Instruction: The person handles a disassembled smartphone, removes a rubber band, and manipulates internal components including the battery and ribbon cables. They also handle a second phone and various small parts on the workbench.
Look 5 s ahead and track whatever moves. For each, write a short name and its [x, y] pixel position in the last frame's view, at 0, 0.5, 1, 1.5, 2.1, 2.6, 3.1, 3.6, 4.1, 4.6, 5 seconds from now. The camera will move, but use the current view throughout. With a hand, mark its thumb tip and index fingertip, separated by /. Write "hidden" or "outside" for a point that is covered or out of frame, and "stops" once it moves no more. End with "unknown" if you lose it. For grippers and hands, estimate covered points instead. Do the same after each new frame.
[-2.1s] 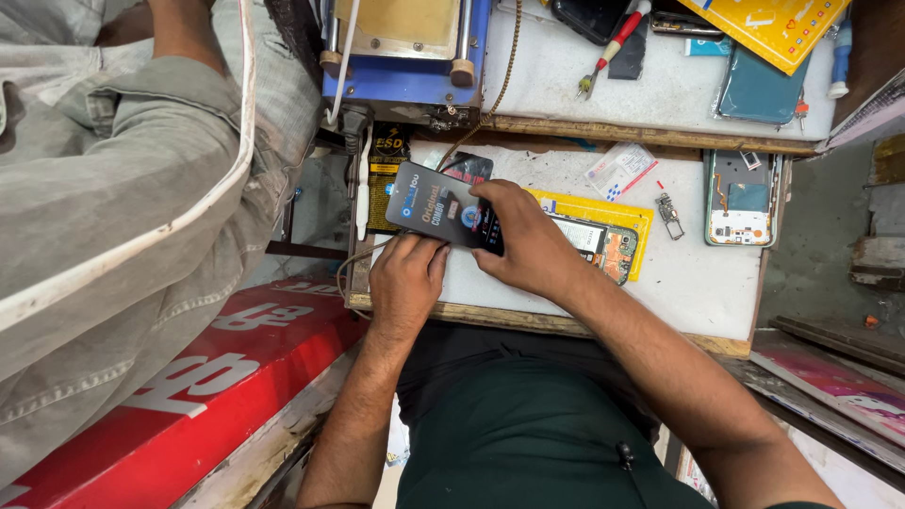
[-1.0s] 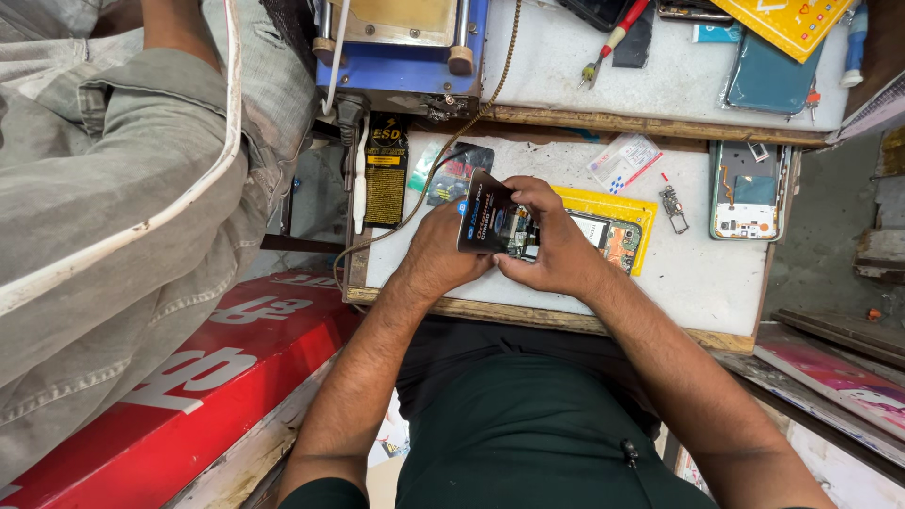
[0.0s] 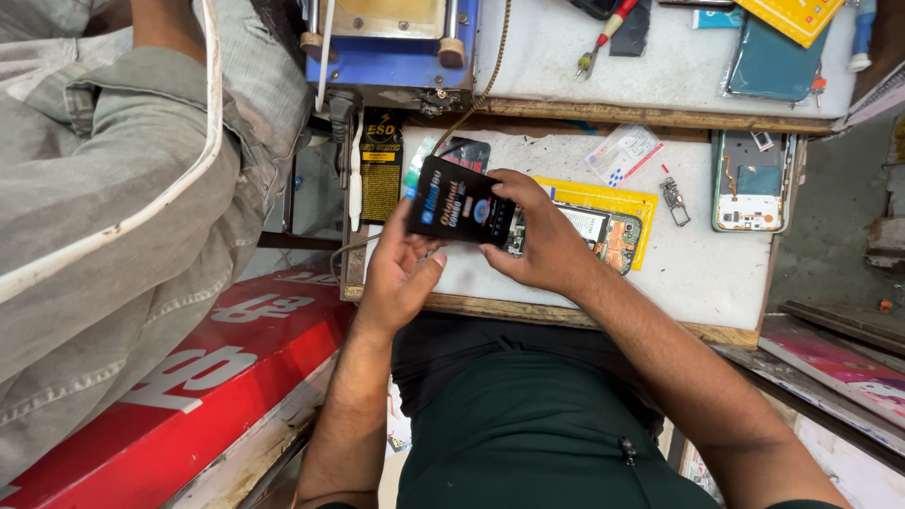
black replacement phone screen with ribbon cable: [461, 202] [442, 204] [447, 205] [447, 205] [445, 206] [446, 204] [445, 205] [444, 206] [444, 206] [447, 206] [440, 192]
left hand: [440, 250]/[418, 190] [387, 210]/[377, 182] [430, 223]/[425, 199] [464, 238]/[463, 214] [495, 252]/[497, 213] [507, 256]/[507, 225] [515, 244]/[510, 231] [509, 241]/[505, 235] [510, 242]/[504, 233] [454, 245]/[485, 183] [456, 233]/[459, 167]
right hand: [483, 251]/[494, 187] [690, 228]/[677, 189] [658, 283]/[655, 234] [673, 268]/[663, 235] [606, 257]/[610, 243] [604, 252]/[610, 244] [609, 250]/[613, 244] [608, 255]/[614, 245] [608, 255]/[615, 243] [583, 274]/[592, 227] [598, 268]/[614, 224]

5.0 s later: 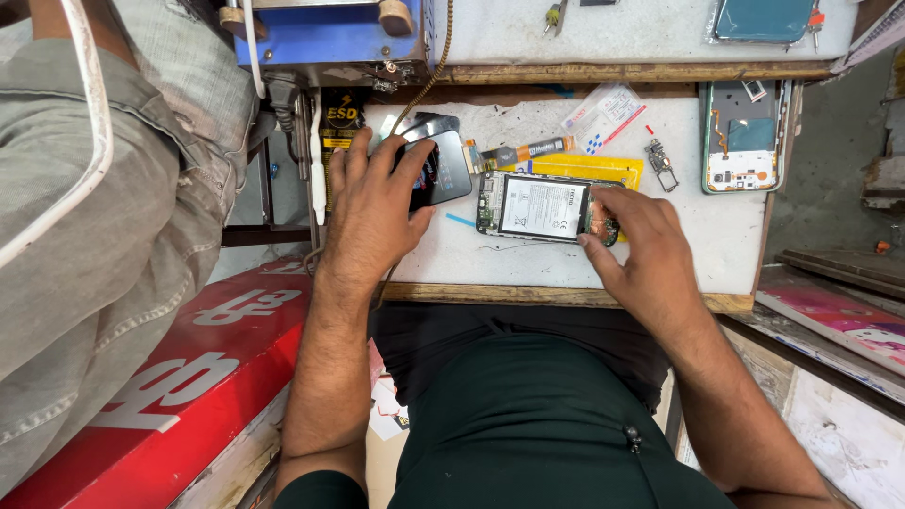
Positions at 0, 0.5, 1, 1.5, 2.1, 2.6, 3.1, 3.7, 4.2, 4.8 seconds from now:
opened phone chassis with battery: [547, 209] [557, 209] [588, 203] [574, 213] [574, 214] [574, 214] [575, 209] [576, 209] [589, 189] [590, 185]
small green circuit board: hidden hidden hidden [567, 280] [567, 280] [567, 280] [567, 280] [567, 280] [568, 280] [482, 229]
left hand: [433, 215]/[428, 144] [516, 249]/[544, 190] [574, 255]/[546, 205] [555, 240]/[527, 189] [545, 237]/[532, 198] [545, 235]/[534, 201] [579, 241]/[575, 190] [589, 237]/[581, 192] [558, 290]/[554, 271] [487, 239]/[478, 228]
right hand: [584, 240]/[597, 192] [604, 255]/[617, 191] [622, 221]/[683, 160] [584, 200]/[610, 130] [615, 206]/[611, 134] [616, 203]/[613, 134] [608, 197]/[623, 127] [611, 197]/[623, 134] [630, 185]/[657, 118] [634, 173]/[636, 112]

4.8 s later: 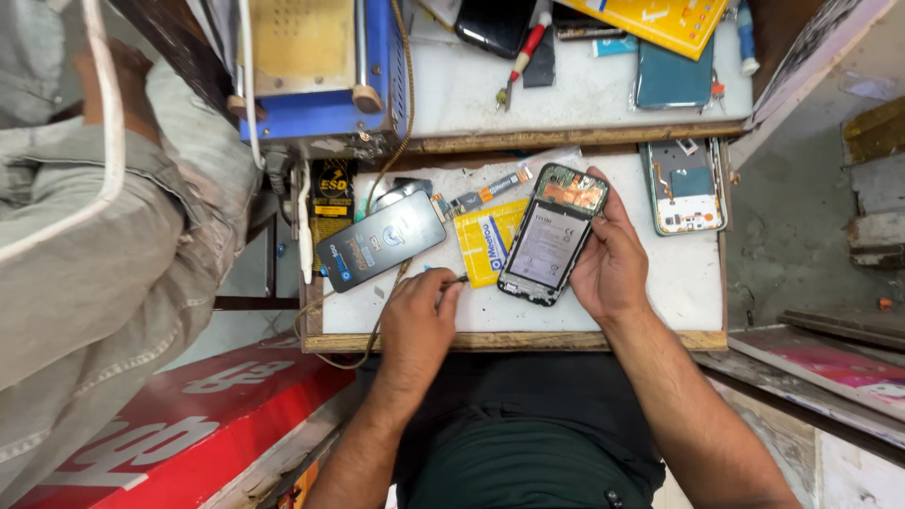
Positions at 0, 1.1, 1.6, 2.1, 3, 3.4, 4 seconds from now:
opened phone chassis with battery: [553, 233] [540, 238] [542, 240] [544, 245] stops
white toothbrush: [304, 226] [304, 226] [304, 226] [305, 214] [306, 197] [315, 197] [293, 262]
left hand: [463, 290]/[454, 281] [588, 84]/[580, 59] [474, 14]/outside [332, 209]/[324, 177] [319, 223]/[297, 214] [317, 220]/[301, 221] [305, 280]/[301, 259]
right hand: [594, 221]/[589, 169] [582, 219]/[569, 175] [585, 220]/[575, 175] [583, 224]/[571, 178] [582, 227]/[569, 181] stops

